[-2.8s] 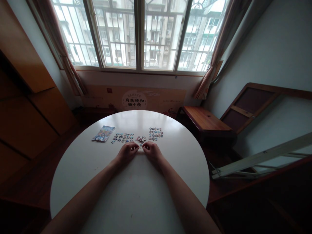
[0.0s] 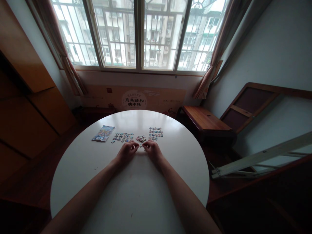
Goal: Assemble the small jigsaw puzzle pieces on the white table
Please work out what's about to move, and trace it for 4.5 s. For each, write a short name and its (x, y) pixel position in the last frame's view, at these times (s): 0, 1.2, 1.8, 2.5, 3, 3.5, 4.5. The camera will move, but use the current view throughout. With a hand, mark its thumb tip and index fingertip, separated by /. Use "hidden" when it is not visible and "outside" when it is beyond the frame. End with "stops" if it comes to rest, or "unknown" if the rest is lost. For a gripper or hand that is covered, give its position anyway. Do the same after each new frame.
right hand: (144, 146)/(142, 146) (161, 140)/(159, 140) (160, 141)/(158, 139) (153, 141)/(150, 139) (145, 147)/(144, 146) (148, 143)/(147, 145) (144, 145)/(142, 144)

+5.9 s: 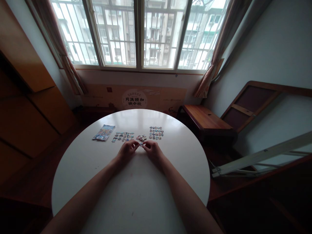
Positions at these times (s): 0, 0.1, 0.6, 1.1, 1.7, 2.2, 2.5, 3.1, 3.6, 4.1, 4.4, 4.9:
left hand: (139, 145)/(140, 145) (139, 145)/(140, 146) (139, 146)/(140, 147) (139, 146)/(139, 147) (139, 147)/(140, 148) (139, 147)/(140, 149) (139, 147)/(140, 148) (139, 147)/(140, 148) (139, 147)/(140, 148) (139, 147)/(140, 148) (140, 148)/(141, 144) (132, 144)/(134, 143)

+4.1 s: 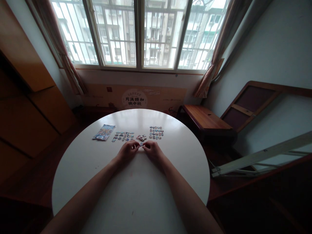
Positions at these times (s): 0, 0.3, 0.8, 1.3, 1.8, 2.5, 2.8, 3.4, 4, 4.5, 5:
left hand: (139, 147)/(140, 147) (140, 147)/(141, 144) (133, 144)/(135, 143) (119, 141)/(119, 140) (117, 143)/(118, 142) (118, 141)/(117, 140) (118, 142)/(118, 141) (131, 142)/(132, 141) (138, 148)/(140, 143) stops

